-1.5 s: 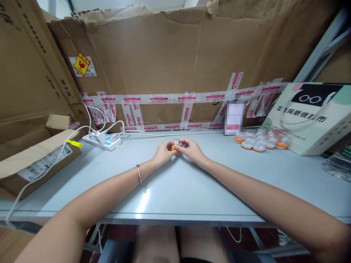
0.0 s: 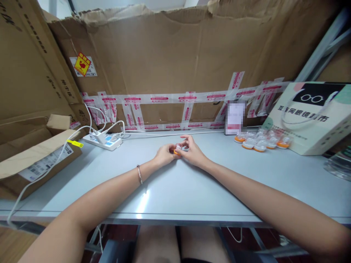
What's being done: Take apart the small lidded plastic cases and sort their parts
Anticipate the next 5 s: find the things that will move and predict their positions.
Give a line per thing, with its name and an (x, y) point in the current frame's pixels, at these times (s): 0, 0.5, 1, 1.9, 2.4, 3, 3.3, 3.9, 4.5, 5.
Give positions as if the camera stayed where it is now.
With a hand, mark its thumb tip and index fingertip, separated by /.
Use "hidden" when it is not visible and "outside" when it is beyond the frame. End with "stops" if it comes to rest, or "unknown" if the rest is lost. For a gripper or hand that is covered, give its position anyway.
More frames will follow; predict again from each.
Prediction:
clear plastic case cup: (179, 147) (180, 142) (208, 133) stops
white lens basket holder: (178, 148) (178, 148) (178, 148) (177, 148) (179, 148) (182, 142) (181, 139) (178, 140) (179, 144) (180, 146)
left hand: (180, 157)/(180, 151) (180, 158)/(180, 152) (179, 158)/(180, 151) (182, 156)/(179, 151) (183, 156)/(180, 151) (180, 154)/(178, 144) (179, 141)/(182, 137) (179, 143)/(181, 139) (177, 147)/(180, 146) (178, 149)/(183, 146)
right hand: (176, 151)/(180, 138) (182, 142)/(186, 130) (205, 133)/(210, 129) (177, 150)/(177, 150) (181, 149)/(178, 150) (182, 143)/(179, 139) (182, 139)/(184, 136) (182, 139)/(176, 139) (178, 144)/(174, 144) (179, 144)/(179, 146)

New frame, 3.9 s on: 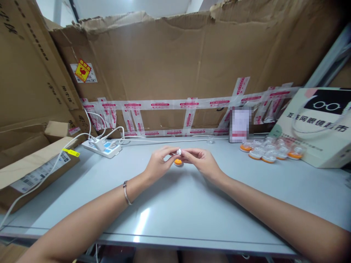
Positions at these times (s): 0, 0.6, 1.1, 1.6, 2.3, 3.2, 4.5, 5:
white lens basket holder: (179, 152) (179, 157) (180, 159) (179, 155) (173, 151) (177, 152) (178, 162) (178, 161)
small white basket lid: hidden hidden (183, 160) (184, 157) (191, 152) hidden hidden hidden
left hand: (179, 156)/(181, 151) (177, 160)/(181, 158) (179, 162)/(184, 159) (177, 160)/(180, 156) (174, 155)/(176, 151) (177, 155)/(178, 152) (179, 163)/(182, 163) (179, 163)/(182, 163)
right hand: (182, 152)/(177, 151) (179, 157)/(174, 156) (179, 157)/(179, 158) (183, 153)/(184, 157) (192, 151)/(192, 153) (180, 154)/(177, 153) (180, 162)/(177, 164) (179, 160)/(178, 162)

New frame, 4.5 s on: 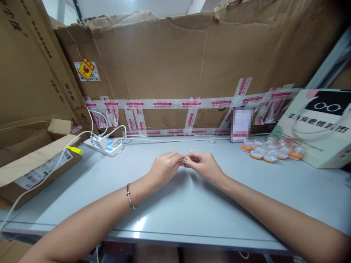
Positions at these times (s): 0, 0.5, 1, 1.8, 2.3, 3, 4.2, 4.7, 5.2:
orange case cap: (181, 160) (181, 160) (181, 160) (180, 159) (179, 159) (180, 158) (181, 163) (172, 150) (171, 151)
white lens basket holder: (183, 159) (183, 158) (179, 150) (181, 155) (219, 148) (217, 151) stops
small white basket lid: (185, 160) (185, 158) (197, 145) (195, 149) stops
left hand: (183, 161)/(185, 162) (183, 161)/(186, 161) (178, 154)/(179, 151) (182, 159)/(183, 155) (183, 163)/(181, 155) (183, 163)/(181, 157) (185, 170)/(182, 163) (183, 172)/(184, 165) (183, 173)/(183, 164)
right hand: (184, 160)/(181, 162) (183, 158)/(182, 160) (196, 146)/(194, 146) (183, 155)/(182, 153) (215, 145)/(216, 145) (193, 154)/(190, 150) (180, 166)/(180, 158) (173, 153)/(169, 145) (171, 155)/(167, 146)

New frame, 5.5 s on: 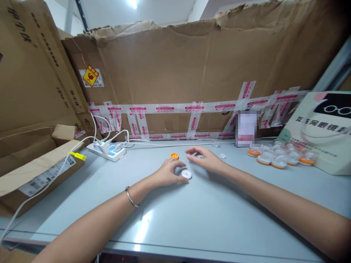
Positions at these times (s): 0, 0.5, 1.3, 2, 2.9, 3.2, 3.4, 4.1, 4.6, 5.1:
white round case base: (186, 174) (189, 176) (189, 178) (188, 177) (187, 186) (187, 184) (187, 184) (187, 183) (187, 186) (188, 187)
tiny white gear: hidden hidden hidden (187, 176) (144, 182) (154, 185) stops
left hand: (189, 183)/(187, 167) (187, 175)/(188, 176) (186, 181)/(183, 181) (183, 178)/(183, 179) (143, 175)/(144, 177) (143, 172)/(145, 172) (148, 177)/(148, 176) (153, 179)/(154, 178) (187, 185)/(189, 185) (188, 184)/(188, 185)
right hand: (187, 158)/(185, 153) (188, 179)/(186, 174) (188, 184)/(184, 177) (188, 184)/(184, 177) (189, 193)/(184, 183) (189, 191)/(185, 182) (190, 190)/(185, 181) (189, 191)/(186, 177) (189, 190)/(187, 183) (189, 192)/(189, 187)

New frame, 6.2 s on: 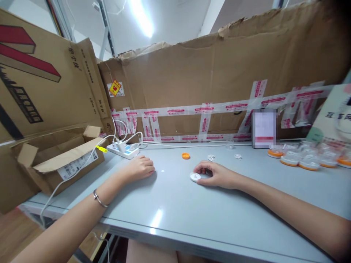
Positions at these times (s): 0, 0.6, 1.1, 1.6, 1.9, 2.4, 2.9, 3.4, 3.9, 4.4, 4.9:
tiny white gear: (154, 170) (166, 171) hidden hidden hidden hidden hidden hidden hidden (159, 166) (159, 166)
left hand: (154, 170)/(153, 173) (162, 170)/(167, 171) (168, 164)/(170, 164) (192, 173)/(192, 174) (195, 174)/(192, 175) (195, 172)/(191, 171) (195, 171)/(190, 173) (194, 171)/(189, 173) (194, 170)/(192, 172) (146, 155)/(147, 157) (144, 159)/(146, 161)

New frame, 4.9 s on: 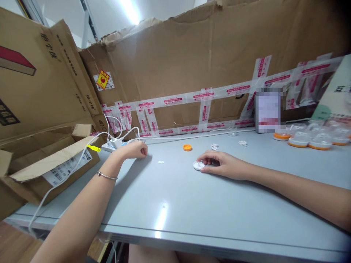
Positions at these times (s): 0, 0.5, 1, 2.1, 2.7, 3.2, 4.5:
white round case base: (199, 166) (199, 165) (199, 165) (163, 150) stops
left hand: (142, 156)/(145, 157) (181, 158)/(181, 158) (204, 170)/(199, 165) (163, 146)/(162, 143) (146, 158)/(147, 158) (146, 157)/(146, 157) (191, 161)/(193, 163)
right hand: (200, 170)/(197, 165) (202, 170)/(197, 164) (204, 170)/(199, 159) (204, 170)/(199, 158) (205, 169)/(200, 158) (205, 169)/(199, 159) (207, 163)/(201, 157)

